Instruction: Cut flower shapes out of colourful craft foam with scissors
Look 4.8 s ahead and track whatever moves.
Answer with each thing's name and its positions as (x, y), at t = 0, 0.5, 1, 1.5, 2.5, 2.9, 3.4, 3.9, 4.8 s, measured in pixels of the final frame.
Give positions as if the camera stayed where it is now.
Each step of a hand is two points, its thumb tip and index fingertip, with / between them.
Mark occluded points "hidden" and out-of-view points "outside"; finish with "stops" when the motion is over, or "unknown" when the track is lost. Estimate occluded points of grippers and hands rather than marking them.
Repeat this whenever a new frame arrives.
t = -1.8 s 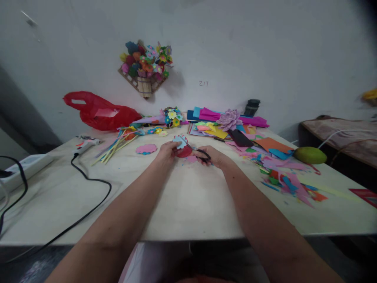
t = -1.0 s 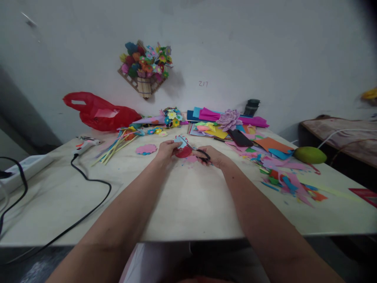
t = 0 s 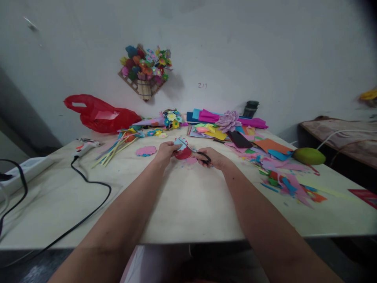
black-handled scissors: (194, 151) (194, 151) (194, 150) (194, 149) (193, 149) (192, 149) (192, 149) (199, 145) (198, 145)
light blue foam flower: (180, 144) (180, 144) (180, 143) (183, 144) (183, 144) (182, 145) (181, 146) (189, 156) (185, 147)
left hand: (185, 144)/(179, 146) (183, 144)/(178, 146) (182, 143)/(178, 143) (182, 144)/(181, 142) (182, 144)/(178, 144) (181, 144)/(178, 144) (181, 145)/(175, 147) (191, 155)/(186, 156) (188, 148)/(182, 150)
right hand: (191, 156)/(196, 160) (189, 158)/(196, 160) (189, 155)/(195, 158) (190, 153)/(195, 156) (185, 152)/(192, 155) (183, 153)/(192, 156) (183, 154)/(193, 156) (191, 150)/(194, 146) (189, 149)/(193, 146)

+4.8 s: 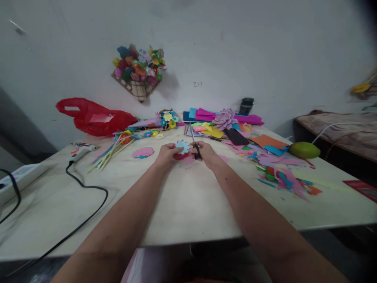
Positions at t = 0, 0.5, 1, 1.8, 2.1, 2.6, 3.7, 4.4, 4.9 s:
black-handled scissors: (195, 145) (192, 146) (190, 149) stops
light blue foam flower: (183, 147) (178, 144) (176, 143) (176, 144) stops
left hand: (185, 148)/(179, 150) (181, 144)/(177, 145) (179, 143)/(176, 144) (180, 145)/(176, 144) (179, 145)/(177, 144) (180, 145)/(178, 144) (179, 145)/(178, 143) stops
right hand: (186, 149)/(190, 145) (187, 145)/(189, 151) (187, 148)/(188, 156) (186, 151)/(192, 160) (185, 152)/(191, 160) (186, 153)/(192, 160) (186, 154)/(192, 160) (185, 153)/(190, 158) (186, 151)/(190, 157)

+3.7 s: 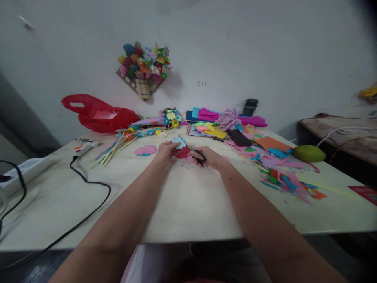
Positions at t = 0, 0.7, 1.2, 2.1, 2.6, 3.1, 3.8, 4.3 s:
black-handled scissors: (192, 150) (192, 149) (193, 149) (192, 146) (191, 147) (197, 146) (198, 144) (202, 143)
light blue foam flower: (179, 142) (179, 143) (181, 144) (184, 143) (184, 144) (185, 147) (188, 150) (187, 150)
left hand: (181, 144)/(180, 142) (181, 143)/(180, 139) (182, 144)/(181, 140) (186, 143)/(179, 145) (185, 143)/(178, 146) (186, 147)/(179, 150) (190, 151)/(184, 152) (189, 149)/(183, 152)
right hand: (188, 153)/(194, 159) (188, 153)/(192, 158) (188, 151)/(192, 156) (185, 148)/(189, 153) (184, 149)/(187, 153) (187, 148)/(192, 149) (191, 150)/(194, 144) (192, 145)/(197, 142)

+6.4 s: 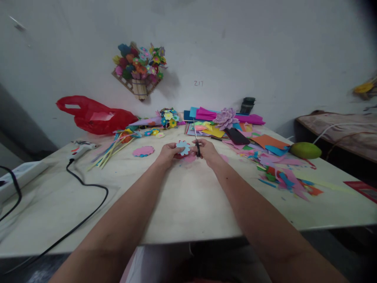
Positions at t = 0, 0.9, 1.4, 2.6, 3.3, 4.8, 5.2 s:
black-handled scissors: (197, 144) (198, 142) (198, 142) (199, 143) (197, 142) (215, 139) (201, 142)
light blue foam flower: (183, 148) (187, 150) (190, 153) (187, 148) (189, 149) (205, 150) (205, 150)
red foam flower: (180, 156) (180, 156) (180, 156) (180, 156) (180, 156) (187, 148) (186, 147)
left hand: (187, 148)/(183, 149) (191, 151)/(189, 152) (194, 154)/(194, 153) (190, 145)/(181, 152) (192, 147)/(183, 155) (188, 149)/(189, 152) (187, 148)/(188, 148)
right hand: (189, 147)/(193, 143) (188, 142)/(194, 139) (187, 142)/(195, 139) (190, 143)/(194, 142) (188, 144)/(194, 140) (208, 137)/(209, 137) (192, 146)/(195, 140)

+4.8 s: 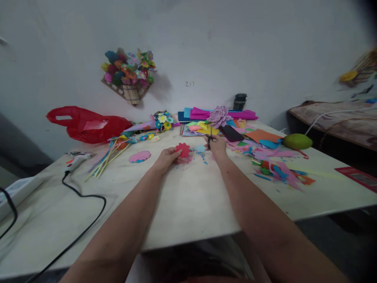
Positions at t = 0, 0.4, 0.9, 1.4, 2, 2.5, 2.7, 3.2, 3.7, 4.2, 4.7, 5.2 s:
black-handled scissors: (210, 138) (197, 143) (194, 142) (193, 143) (187, 147) (186, 147) (182, 148) (179, 149) stops
red foam flower: (183, 150) (182, 149) (184, 150) (180, 149) (170, 141) (168, 142) stops
left hand: (184, 151)/(186, 153) (183, 150)/(185, 150) (182, 147)/(184, 150) (185, 151)/(185, 151) (175, 141)/(174, 142) (173, 142)/(170, 141) (171, 143)/(168, 143) stops
right hand: (203, 137)/(204, 137) (188, 147)/(191, 141) (187, 147)/(189, 140) (185, 145)/(189, 140) (181, 149)/(185, 154) (178, 149)/(181, 151) (174, 148)/(177, 151) (173, 148)/(177, 154) (175, 149)/(177, 154) stops

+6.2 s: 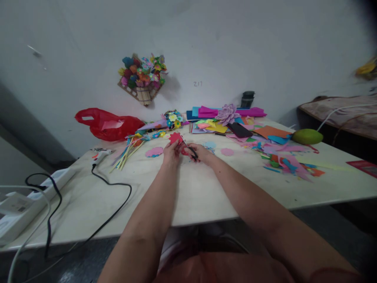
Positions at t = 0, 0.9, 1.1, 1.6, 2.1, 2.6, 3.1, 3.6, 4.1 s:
black-handled scissors: (188, 147) (188, 148) (188, 147) (189, 147) (189, 146) (188, 145) (191, 146) (196, 141) (199, 139)
red foam flower: (176, 139) (175, 139) (175, 139) (177, 140) (178, 140) (181, 150) (186, 160) (188, 152) (185, 147)
left hand: (179, 140)/(177, 139) (178, 140)/(177, 139) (178, 140)/(177, 139) (179, 141)/(179, 139) (181, 141)/(179, 140) (182, 140)/(180, 141) (183, 141)/(180, 143) (190, 146)/(187, 141) (189, 144)/(187, 144)
right hand: (183, 150)/(185, 152) (183, 152)/(187, 153) (183, 152)/(187, 153) (183, 150)/(185, 151) (186, 147)/(187, 150) (184, 149)/(186, 152) (186, 154)/(187, 150) (192, 146)/(193, 141) (190, 140)/(194, 137)

